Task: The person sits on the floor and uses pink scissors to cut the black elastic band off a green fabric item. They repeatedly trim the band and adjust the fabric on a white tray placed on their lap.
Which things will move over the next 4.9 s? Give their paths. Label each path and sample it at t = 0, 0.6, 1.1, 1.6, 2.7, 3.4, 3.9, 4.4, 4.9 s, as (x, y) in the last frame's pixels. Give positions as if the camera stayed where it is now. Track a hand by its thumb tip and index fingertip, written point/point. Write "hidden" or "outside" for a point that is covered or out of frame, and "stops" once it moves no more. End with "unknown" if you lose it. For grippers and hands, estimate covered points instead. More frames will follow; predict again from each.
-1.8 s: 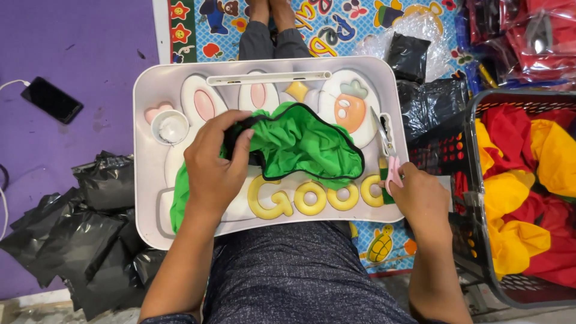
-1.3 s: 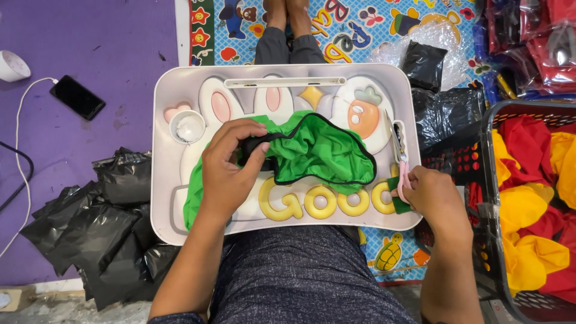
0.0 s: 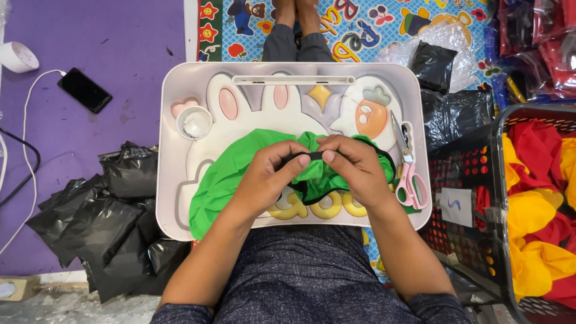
green fabric item with black elastic trim: (279, 162) (278, 167) (280, 170) (277, 175) (267, 179) stops
pink-handled scissors: (407, 163) (407, 163) (407, 163) (405, 162) (352, 191) (348, 192) (349, 194) (348, 191) (360, 190)
left hand: (306, 158)/(314, 162) (320, 161)/(315, 173) (309, 159)/(308, 174) (303, 156)/(311, 167) (299, 173)/(309, 164) (298, 179)/(306, 174) (296, 177)/(304, 170) (295, 181)/(303, 176) (291, 178)/(302, 171)
right hand: (325, 152)/(320, 154) (324, 155)/(323, 157) (417, 170)/(425, 171) (402, 199)/(415, 189) (355, 240)/(364, 204) (368, 225)/(367, 202) (363, 233)/(368, 205) (369, 226)/(370, 204) (370, 229)/(378, 203)

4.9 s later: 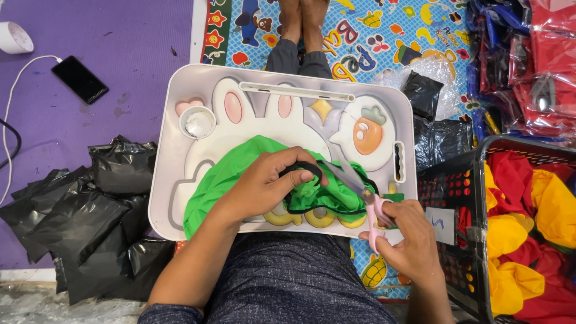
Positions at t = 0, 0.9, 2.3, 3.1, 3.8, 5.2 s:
green fabric item with black elastic trim: (279, 177) (280, 177) (281, 187) (275, 176) (266, 166) (282, 163)
pink-handled scissors: (367, 195) (360, 197) (352, 188) (358, 194) (357, 195) (399, 172)
left hand: (307, 178)/(318, 172) (305, 174)/(315, 163) (303, 168)/(314, 165) (312, 167)/(312, 161) (309, 169)/(309, 163) (318, 191)/(316, 145)
right hand: (371, 236)/(381, 211) (364, 237)/(373, 212) (356, 228)/(368, 204) (366, 241)/(381, 214) (375, 246)/(383, 220) (375, 197)/(386, 179)

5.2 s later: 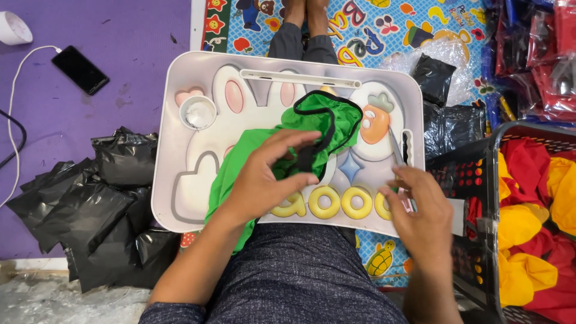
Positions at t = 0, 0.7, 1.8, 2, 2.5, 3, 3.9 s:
green fabric item with black elastic trim: (284, 153) (295, 153) (311, 169) (310, 172) (308, 160) (296, 156) (307, 158)
left hand: (321, 182)/(319, 134) (312, 175)/(319, 172) (299, 158)/(304, 166) (295, 157)/(300, 166) (326, 180)/(325, 162) (326, 188)/(326, 182) (309, 171)/(314, 173)
right hand: (381, 186)/(393, 168) (357, 169)/(364, 160) (354, 180)/(342, 186) (352, 186)/(341, 187) (339, 185)/(331, 184) (339, 189)/(345, 176) (364, 171)/(361, 178)

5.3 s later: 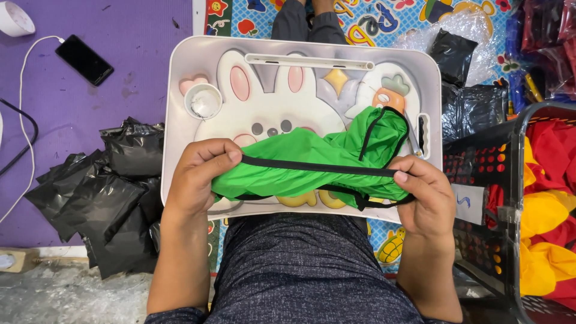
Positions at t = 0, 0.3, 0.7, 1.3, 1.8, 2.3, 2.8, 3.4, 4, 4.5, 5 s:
green fabric item with black elastic trim: (311, 162) (314, 162) (316, 155) (314, 158) (313, 166) (305, 171) (306, 166) (315, 168) (323, 156) (314, 150) (310, 151)
left hand: (236, 154)/(240, 161) (263, 160)/(271, 159) (298, 174)/(311, 171) (237, 166)/(230, 165) (249, 152)/(262, 150) (218, 152)/(226, 162) (219, 139)/(216, 146) (258, 160)/(269, 158) (269, 152)/(275, 157) (237, 143)/(235, 164) (247, 151)/(249, 160)
right hand: (400, 177)/(393, 176) (379, 169)/(375, 165) (325, 177)/(324, 171) (411, 172)/(412, 181) (351, 177)/(342, 167) (389, 161)/(389, 158) (410, 157)/(406, 160) (377, 157)/(376, 152) (375, 158)/(375, 167) (408, 160)/(410, 175) (394, 164)/(389, 171)

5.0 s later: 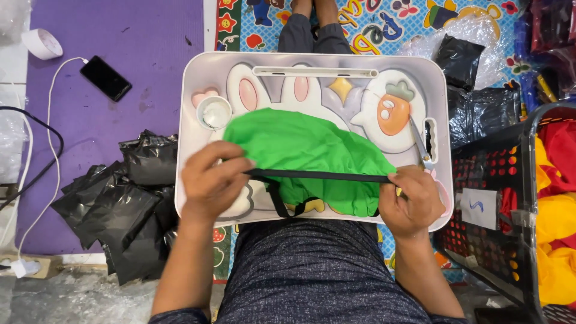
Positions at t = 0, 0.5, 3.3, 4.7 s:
left hand: (249, 156)/(251, 165) (279, 167)/(284, 166) unknown
right hand: (396, 166)/(391, 174) (383, 170)/(382, 170) (379, 136)/(384, 152) (378, 179)/(378, 195)

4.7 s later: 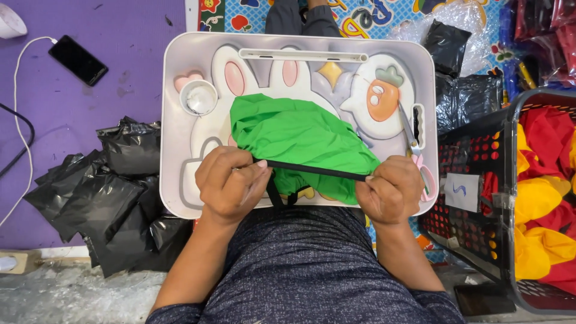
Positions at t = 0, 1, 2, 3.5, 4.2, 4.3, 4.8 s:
green fabric item with black elastic trim: (301, 141) (305, 131) (300, 138) (294, 131) (300, 136) (303, 140) (302, 143)
pink-handled scissors: (414, 148) (414, 148) (392, 119) (390, 113) stops
small dark green piece: hidden (414, 166) hidden (341, 164) (358, 156) (389, 146) hidden
left hand: (263, 151)/(258, 171) (300, 153)/(295, 150) (299, 151)/(284, 137) (309, 164)/(295, 157) (308, 163)/(292, 151) (304, 161)/(284, 144) (316, 168)/(282, 137)
right hand: (368, 164)/(368, 181) (326, 162)/(330, 168) (394, 130)/(398, 118) (337, 172)/(327, 164) (355, 163)/(347, 158) (391, 158)/(380, 149) (370, 178)/(382, 164)

